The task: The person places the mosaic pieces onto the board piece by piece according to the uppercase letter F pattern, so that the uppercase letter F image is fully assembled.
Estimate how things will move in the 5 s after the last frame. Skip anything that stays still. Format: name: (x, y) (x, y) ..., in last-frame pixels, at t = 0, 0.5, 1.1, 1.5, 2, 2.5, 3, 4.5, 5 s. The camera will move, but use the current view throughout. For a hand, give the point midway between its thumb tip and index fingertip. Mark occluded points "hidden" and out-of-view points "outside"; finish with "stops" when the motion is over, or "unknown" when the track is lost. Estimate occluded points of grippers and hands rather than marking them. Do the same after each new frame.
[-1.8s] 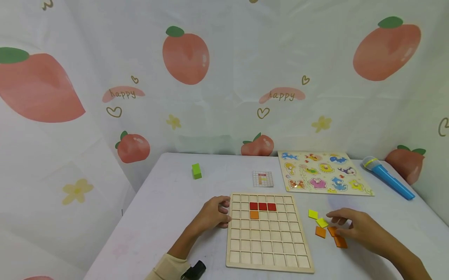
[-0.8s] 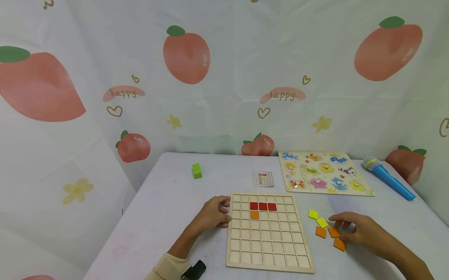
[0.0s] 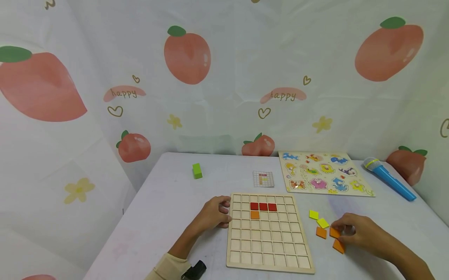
orange square tile: (335, 233) (328, 227) (309, 220) (294, 217) (279, 217) (268, 217) (260, 221) (256, 224) (255, 225)
right hand: (334, 236) (326, 229) (307, 223) (291, 221) (277, 220) (265, 221) (257, 225) (256, 226) (272, 225)

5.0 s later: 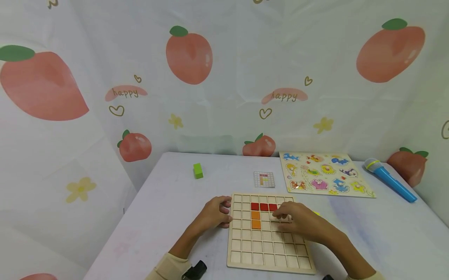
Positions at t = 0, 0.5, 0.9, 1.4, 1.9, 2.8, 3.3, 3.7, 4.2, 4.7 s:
orange square tile: (339, 247) (339, 247) (339, 247) (339, 247) (339, 247) (341, 244) (342, 245) (340, 243) (333, 238) (321, 234)
right hand: (273, 225) (298, 227) (313, 232) (328, 233) (334, 245) (339, 247) (340, 248) (339, 247) (331, 240) (319, 237)

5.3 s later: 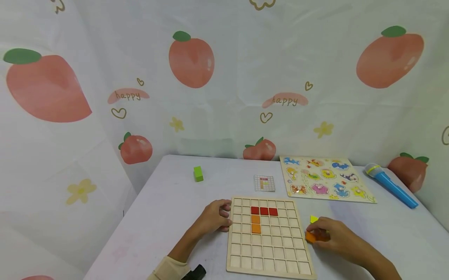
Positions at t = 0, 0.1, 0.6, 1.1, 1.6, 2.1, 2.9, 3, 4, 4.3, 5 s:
orange square tile: (311, 237) (309, 236) (298, 232) (287, 231) (274, 232) (263, 233) (257, 237) stops
right hand: (309, 242) (307, 241) (294, 237) (284, 237) (271, 236) (260, 240) (254, 243) (254, 243) (259, 239) (268, 236) (289, 236)

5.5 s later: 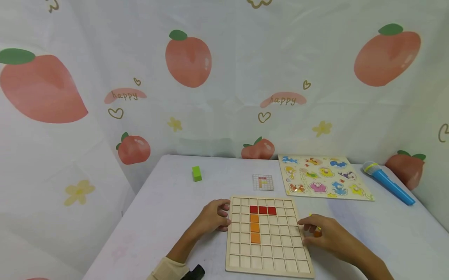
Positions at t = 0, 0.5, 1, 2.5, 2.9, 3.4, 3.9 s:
orange square tile: (319, 235) (319, 235) (318, 234) (303, 234) (291, 236) (277, 239) (266, 242)
right hand: (299, 236) (307, 235) (313, 236) (300, 238) (286, 240) (272, 244) (262, 248)

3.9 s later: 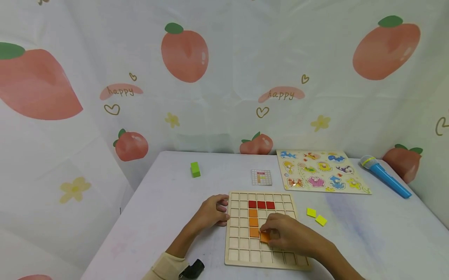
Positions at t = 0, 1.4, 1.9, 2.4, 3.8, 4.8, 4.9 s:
orange square tile: (265, 237) (255, 243) stops
right hand: (261, 243) (250, 247) (254, 245) (268, 240) (307, 224) (319, 223) (319, 223)

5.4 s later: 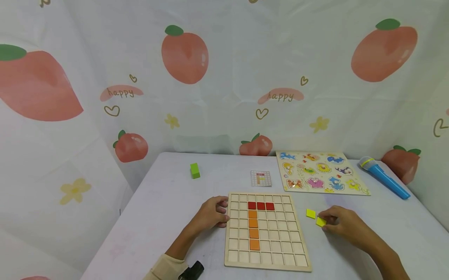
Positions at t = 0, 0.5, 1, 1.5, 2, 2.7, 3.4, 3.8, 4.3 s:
yellow square tile: (321, 222) (318, 220) (308, 219) (295, 219) (282, 220) (270, 222) (265, 224) stops
right hand: (320, 224) (317, 222) (305, 222) (292, 222) (278, 224) (266, 225) (261, 228) stops

